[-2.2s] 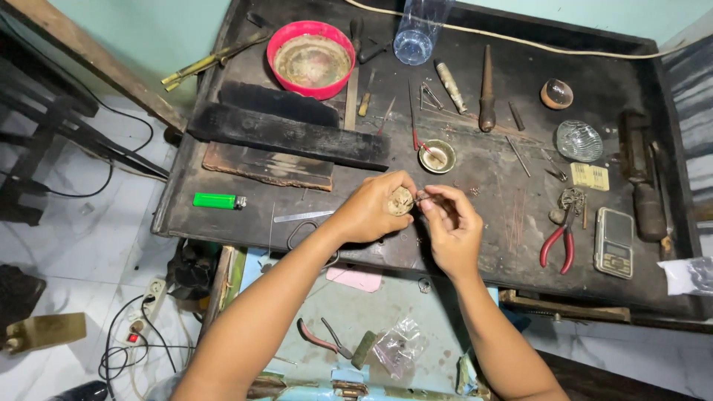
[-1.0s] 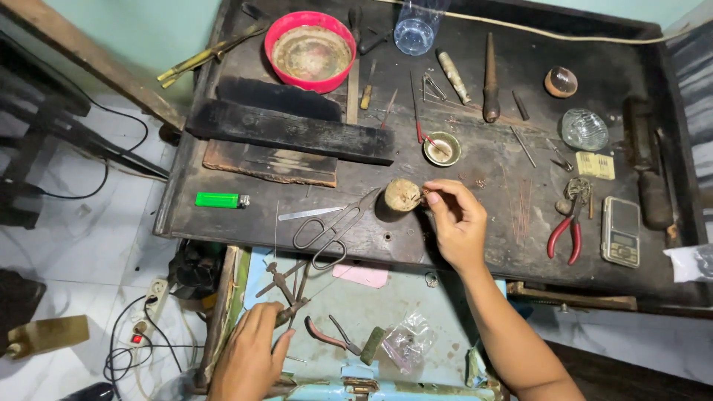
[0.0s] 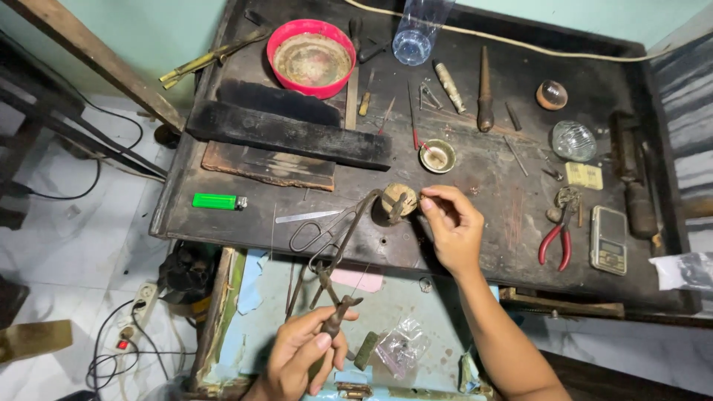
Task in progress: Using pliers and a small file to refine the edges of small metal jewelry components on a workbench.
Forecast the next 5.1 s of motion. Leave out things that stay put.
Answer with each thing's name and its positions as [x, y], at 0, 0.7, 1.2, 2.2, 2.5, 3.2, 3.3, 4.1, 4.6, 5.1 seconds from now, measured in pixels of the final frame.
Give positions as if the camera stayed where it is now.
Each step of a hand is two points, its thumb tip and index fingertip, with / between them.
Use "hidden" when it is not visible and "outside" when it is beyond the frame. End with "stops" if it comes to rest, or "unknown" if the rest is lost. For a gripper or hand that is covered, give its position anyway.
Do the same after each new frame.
jeweler's saw with dark handle: [350, 256] [344, 253] [335, 251] [328, 254] [333, 252] [328, 251] [327, 249] [332, 250] [376, 259] [393, 219]
left hand: [328, 334]/[357, 314] [331, 323]/[354, 297] [327, 321]/[347, 292] [323, 315]/[339, 287] [325, 317]/[339, 286] [322, 317]/[339, 286] [322, 317]/[339, 286] [326, 318]/[340, 287] [378, 316]/[379, 282] [401, 275]/[393, 249]

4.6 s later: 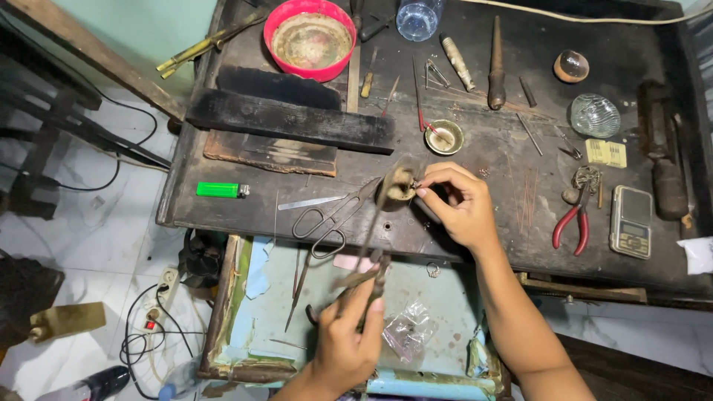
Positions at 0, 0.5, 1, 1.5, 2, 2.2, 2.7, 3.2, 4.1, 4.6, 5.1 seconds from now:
jeweler's saw with dark handle: [375, 245] [395, 204] [394, 202] [394, 201] [394, 198] [393, 199] [393, 199] [387, 208] [394, 199] [386, 216] [389, 203]
left hand: [377, 302]/[378, 268] [402, 261]/[395, 234] [400, 259]/[395, 234] [399, 257]/[394, 232] [393, 258]/[394, 230] [395, 256]/[394, 230] [395, 258]/[395, 231] [393, 266]/[392, 240] [399, 255]/[396, 229] [395, 274]/[391, 246] [398, 264]/[392, 238]

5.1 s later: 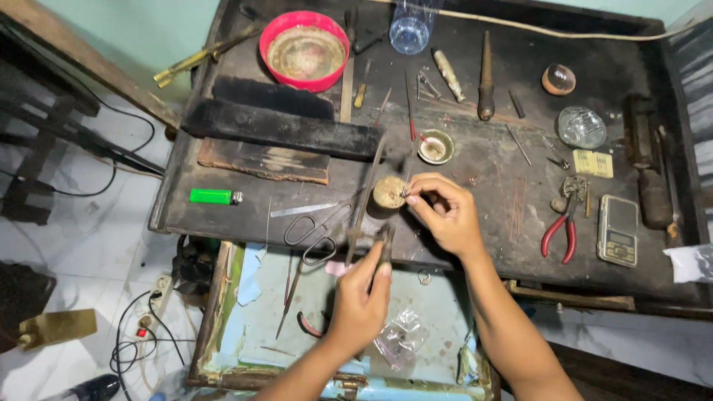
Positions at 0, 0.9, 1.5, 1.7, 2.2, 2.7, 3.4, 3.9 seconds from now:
jeweler's saw with dark handle: [378, 212] [375, 220] [379, 214] [374, 234] [378, 215] [376, 227] [375, 225] [372, 232]
left hand: [386, 273]/[382, 247] [388, 276]/[384, 244] [390, 268]/[384, 241] [385, 292]/[377, 265] [389, 271]/[384, 245] [387, 283]/[387, 254] [386, 279]/[385, 251] [381, 287]/[380, 261]

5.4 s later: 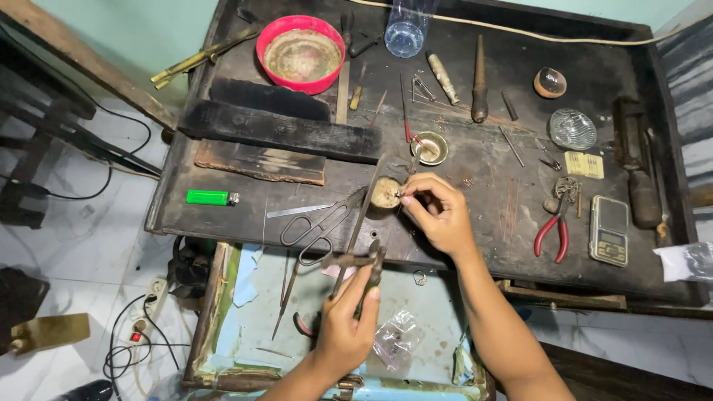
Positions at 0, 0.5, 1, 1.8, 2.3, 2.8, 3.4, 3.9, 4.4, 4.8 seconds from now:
jeweler's saw with dark handle: [365, 236] [323, 254] [321, 251] [324, 250] [322, 247] [322, 247] [322, 247] [319, 246] stops
small metal jewelry piece: [398, 194] [423, 186] [417, 212] [415, 210] [415, 210] [415, 210] [415, 210] [415, 210] [415, 210] [413, 215]
left hand: [373, 289]/[378, 260] [329, 311]/[325, 285] [326, 305]/[322, 279] [328, 304]/[323, 279] [328, 303]/[324, 278] [328, 303]/[323, 278] [326, 304]/[322, 278] stops
right hand: [403, 196]/[405, 197] [425, 189]/[429, 189] [421, 221]/[423, 207] [424, 228]/[422, 225] [415, 229]/[419, 225] [414, 226]/[419, 223] [409, 234]/[421, 218] [406, 237]/[419, 219] [406, 235]/[425, 214] [403, 234]/[416, 216]

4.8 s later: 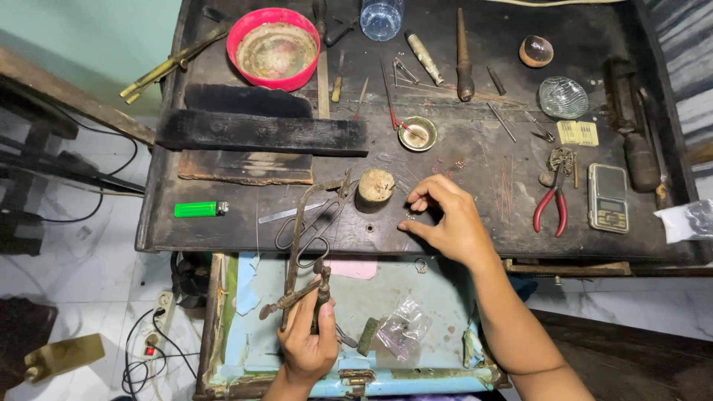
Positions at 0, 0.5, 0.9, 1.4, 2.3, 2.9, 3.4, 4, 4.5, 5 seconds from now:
jeweler's saw with dark handle: [311, 247] [312, 248] [315, 248] [320, 243] [346, 240] [344, 239] [346, 241] [355, 235] [362, 214] [362, 215]
small metal jewelry piece: [407, 204] [397, 214] [397, 191] [402, 178] [408, 179] [404, 175] [395, 177] [388, 185] stops
left hand: [324, 308]/[318, 282] [324, 308]/[319, 282] [325, 306]/[318, 281] [327, 299]/[319, 274] [343, 290]/[344, 270] [340, 292]/[342, 284] [344, 293]/[339, 266] [364, 296]/[367, 274] [376, 274]/[370, 248] [375, 273]/[370, 247]
right hand: [399, 225]/[410, 205] [390, 232]/[399, 211] [406, 191]/[404, 186] [410, 185]/[420, 174] [417, 183]/[417, 179] [411, 180]/[412, 176] [401, 181]/[402, 177] [393, 188]/[396, 188] stops

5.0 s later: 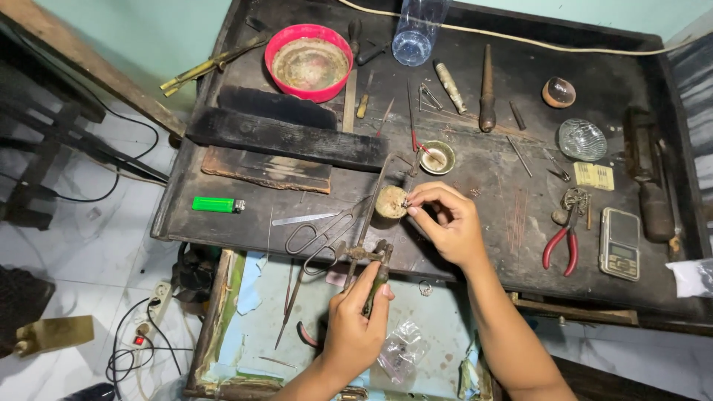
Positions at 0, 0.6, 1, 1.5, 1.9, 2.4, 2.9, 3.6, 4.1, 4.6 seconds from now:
jeweler's saw with dark handle: [377, 229] [384, 214] [386, 211] [380, 222] [375, 233] [385, 215] [377, 235] [375, 238] [378, 224] [376, 232]
left hand: [383, 288]/[381, 262] [387, 273]/[382, 247] [389, 266]/[387, 241] [385, 279]/[380, 253] [379, 291]/[373, 263] [390, 271]/[384, 244] [383, 292]/[378, 264] [381, 298]/[372, 267] [386, 281]/[384, 254] [382, 289]/[381, 261]

